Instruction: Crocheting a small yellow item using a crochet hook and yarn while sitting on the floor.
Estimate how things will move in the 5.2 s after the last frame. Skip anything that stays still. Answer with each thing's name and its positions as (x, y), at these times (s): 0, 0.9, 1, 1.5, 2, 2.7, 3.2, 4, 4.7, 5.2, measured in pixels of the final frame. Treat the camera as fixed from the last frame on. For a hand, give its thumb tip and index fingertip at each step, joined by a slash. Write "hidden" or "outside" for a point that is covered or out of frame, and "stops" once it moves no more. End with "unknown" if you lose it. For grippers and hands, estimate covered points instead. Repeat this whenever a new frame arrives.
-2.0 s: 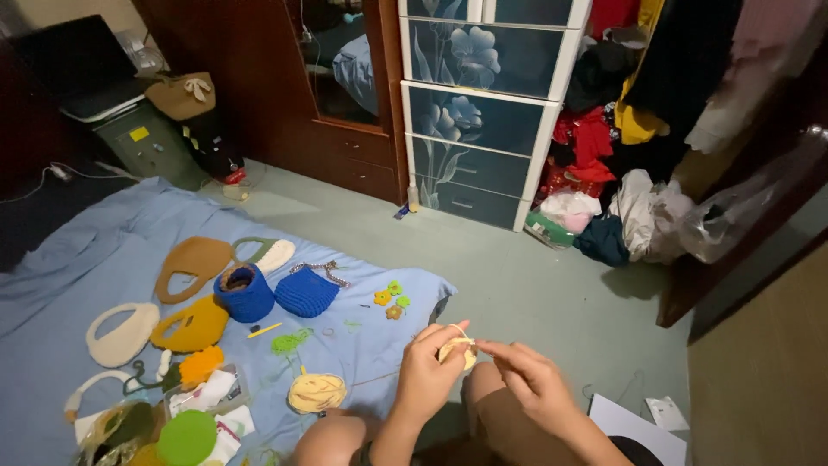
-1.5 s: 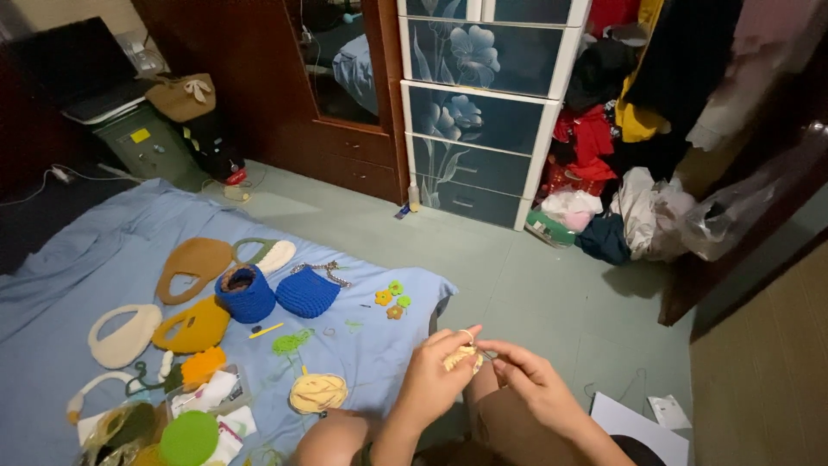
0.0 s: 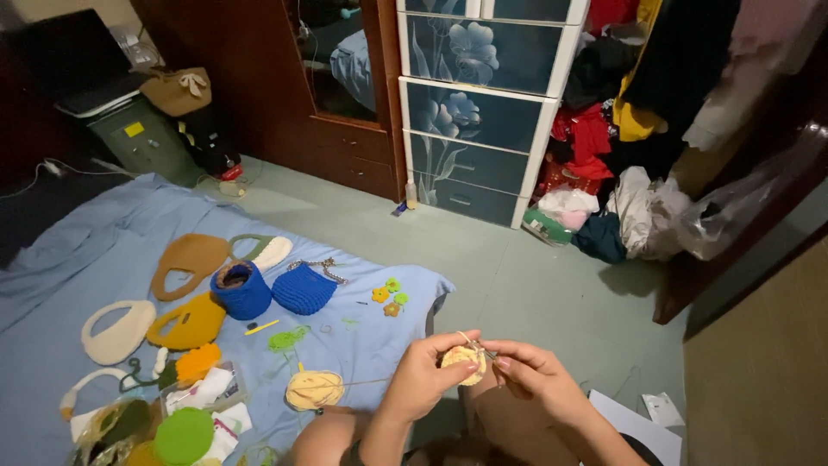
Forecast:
small pale yellow crochet circle: (466, 365) (464, 365) (464, 366) (469, 365) (462, 362) (465, 348) (471, 337) (457, 351) (473, 345) (454, 353)
left hand: (468, 370)/(477, 348) (466, 355)/(476, 333) (465, 355)/(476, 331) (464, 359)/(469, 333) (459, 356)/(467, 334) (467, 351)/(470, 325) (474, 341)/(473, 329) (456, 351)/(460, 330) (471, 350)/(483, 331) (463, 353)/(463, 319)
right hand: (505, 364)/(484, 349) (487, 365)/(483, 366) (488, 366)/(485, 365) (503, 362)/(484, 346) (522, 378)/(484, 356) (506, 370)/(483, 341) (492, 353)/(480, 337) (503, 366)/(479, 348) (494, 350)/(480, 340) (502, 370)/(486, 346)

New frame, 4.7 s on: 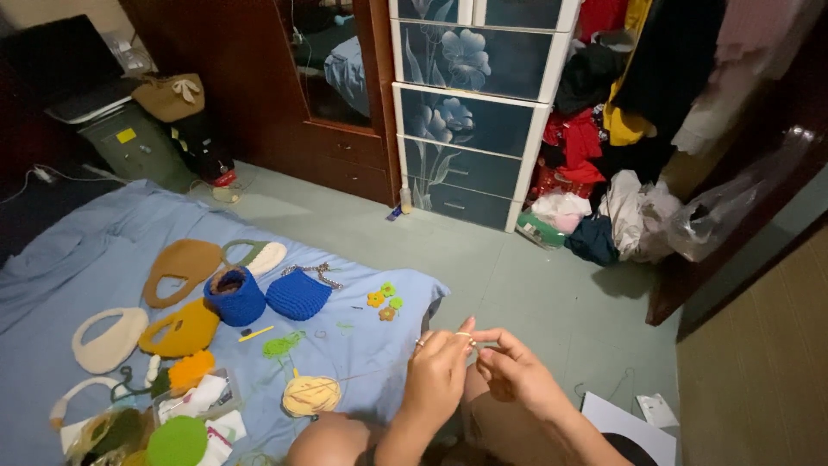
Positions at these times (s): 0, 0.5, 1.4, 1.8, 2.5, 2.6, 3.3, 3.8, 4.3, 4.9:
small pale yellow crochet circle: (466, 346) (447, 354) (456, 367) (455, 359) (460, 351) (452, 347) (457, 359) (457, 354) (447, 354) (445, 354)
left hand: (464, 351)/(476, 332) (457, 354)/(456, 320) (459, 363)/(468, 351) (459, 359)/(463, 337) (462, 348)/(456, 322) (454, 345)/(451, 323) (467, 354)/(470, 336) (461, 352)/(458, 323) (454, 361)/(461, 333) (451, 358)/(463, 340)
right hand: (488, 351)/(473, 341) (495, 370)/(480, 346) (503, 372)/(476, 356) (517, 381)/(477, 354) (491, 362)/(474, 335) (494, 358)/(469, 330) (497, 365)/(470, 349) (489, 361)/(478, 340) (503, 378)/(483, 358) (499, 376)/(481, 361)

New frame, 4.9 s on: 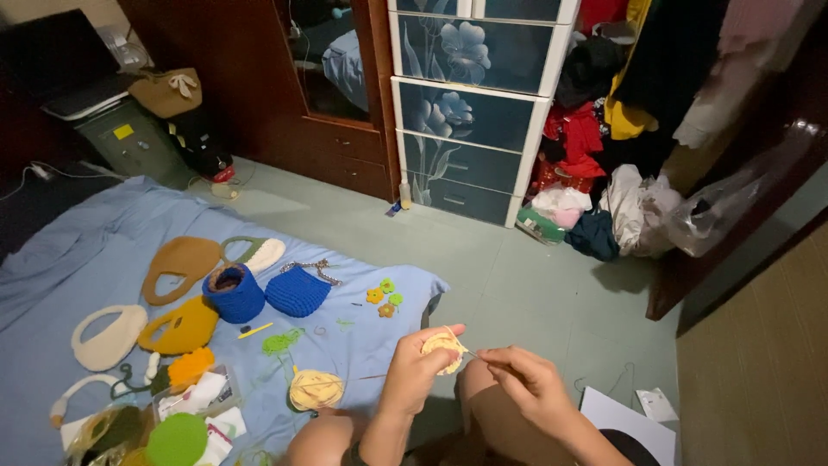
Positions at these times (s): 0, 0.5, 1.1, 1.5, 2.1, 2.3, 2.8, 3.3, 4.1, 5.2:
small pale yellow crochet circle: (444, 352) (442, 353) (465, 366) (462, 366) (459, 371) (462, 372) (461, 370) (462, 349) stops
yellow-handled crochet hook: (477, 357) (477, 357) (489, 359) (488, 357) (484, 358) (484, 357) (478, 359) (474, 344) (497, 353) (484, 344)
left hand: (450, 356)/(462, 338) (449, 355)/(464, 338) (469, 368)/(479, 350) (464, 365)/(473, 350) (450, 352)/(463, 343) (453, 353)/(464, 343) (457, 360)/(465, 347) (462, 352)/(465, 337) (456, 350)/(457, 331) (462, 352)/(461, 317)
right hand: (498, 374)/(480, 358) (502, 378)/(481, 357) (499, 363)/(477, 344) (498, 366)/(478, 352) (506, 371)/(481, 358) (510, 371)/(481, 356) (521, 380)/(482, 359) (507, 375)/(477, 340) (499, 368)/(473, 340) (491, 360)/(483, 335)

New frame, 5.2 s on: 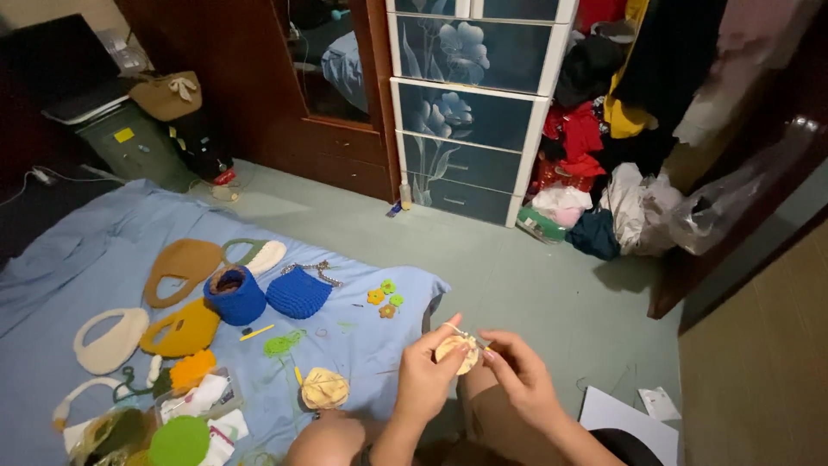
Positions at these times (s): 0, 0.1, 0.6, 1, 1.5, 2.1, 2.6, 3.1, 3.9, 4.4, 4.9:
small pale yellow crochet circle: (458, 353) (457, 357) (451, 368) (466, 373) (464, 376) (467, 360) (472, 344) (466, 338) (463, 361) (461, 355) (467, 359)
yellow-handled crochet hook: (484, 346) (481, 344) (487, 363) (491, 360) (478, 363) (478, 351) hidden hidden (489, 351) stops
left hand: (462, 354)/(461, 318) (462, 354)/(460, 324) (456, 365)/(468, 339) (469, 370)/(474, 359) (458, 358)/(469, 352) (467, 357)/(469, 342) (466, 347)/(458, 322) (461, 346)/(458, 336) (469, 365)/(463, 319) (459, 355)/(462, 324) (460, 353)/(463, 324)
right hand: (491, 361)/(483, 337) (496, 365)/(483, 345) (511, 378)/(489, 364) (502, 368)/(482, 355) (523, 387)/(480, 364) (511, 379)/(483, 353) (499, 371)/(475, 342) (499, 379)/(470, 343) (499, 361)/(478, 347) stops

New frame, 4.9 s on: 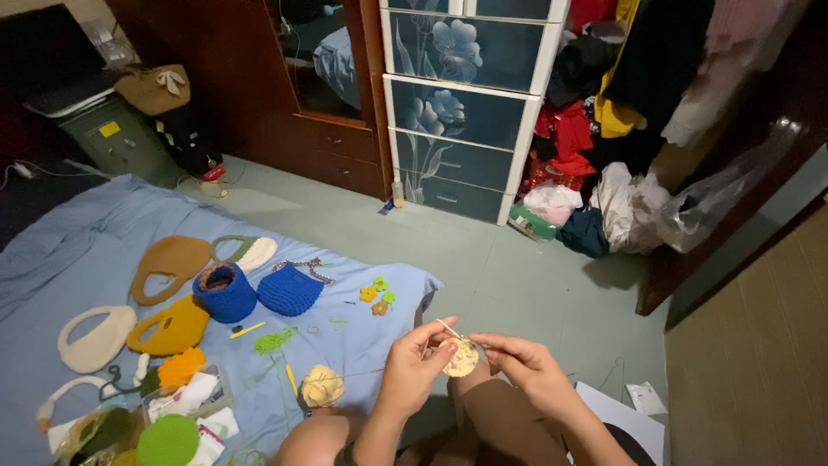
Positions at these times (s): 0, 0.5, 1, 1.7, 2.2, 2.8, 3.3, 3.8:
small pale yellow crochet circle: (459, 356) (454, 358) (456, 352) (458, 339) (456, 336) (453, 350) (443, 352) (438, 352)
yellow-handled crochet hook: (479, 344) (468, 347) (468, 343) (466, 341) (465, 339) (462, 337) (472, 349) (472, 343)
left hand: (452, 350)/(455, 322) (448, 348)/(448, 322) (455, 347)/(456, 331) (458, 341)/(460, 333) (456, 341)/(433, 305) (447, 343)/(438, 310) (452, 349)/(448, 312) (445, 356)/(451, 315)
right hand: (492, 358)/(472, 344) (499, 372)/(465, 346) (491, 368)/(467, 340) (487, 367)/(465, 336) (473, 344)/(464, 327) (489, 365)/(464, 334) (488, 356)/(463, 345) (489, 358)/(472, 345)

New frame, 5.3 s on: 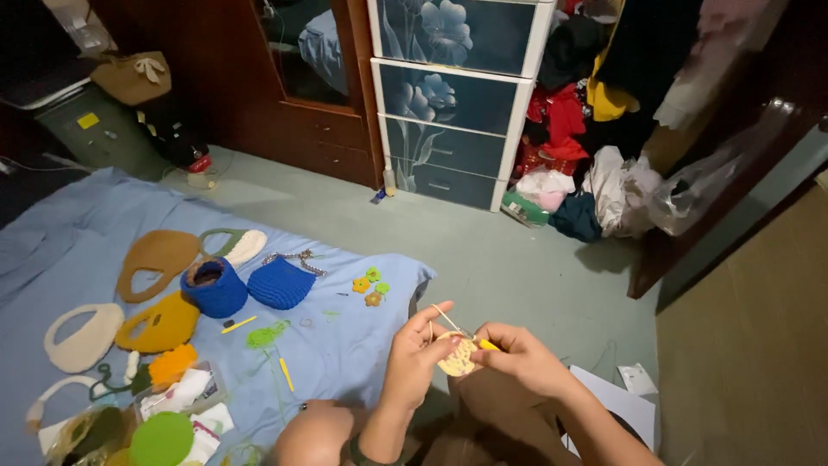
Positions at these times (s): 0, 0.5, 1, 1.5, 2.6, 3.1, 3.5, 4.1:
small pale yellow crochet circle: (457, 353) (459, 356) (463, 359) (472, 348) (477, 347) (479, 338) (478, 343) (479, 365)
yellow-handled crochet hook: (486, 344) (487, 342) (492, 344) (500, 341) (506, 342) (506, 342) (502, 349) (503, 352)
left hand: (452, 343)/(450, 306) (452, 344)/(449, 304) (453, 351)/(451, 304) (461, 355)/(451, 297) (458, 321)/(450, 347) (476, 333)/(480, 333) (469, 324)/(480, 337) (468, 353)/(470, 374)
right hand: (479, 358)/(480, 362) (484, 356)/(480, 354) (489, 358)/(482, 358) (494, 363)/(483, 342) (502, 364)/(492, 343) (486, 357)/(492, 349) (482, 364)/(482, 353) (492, 361)/(486, 363)

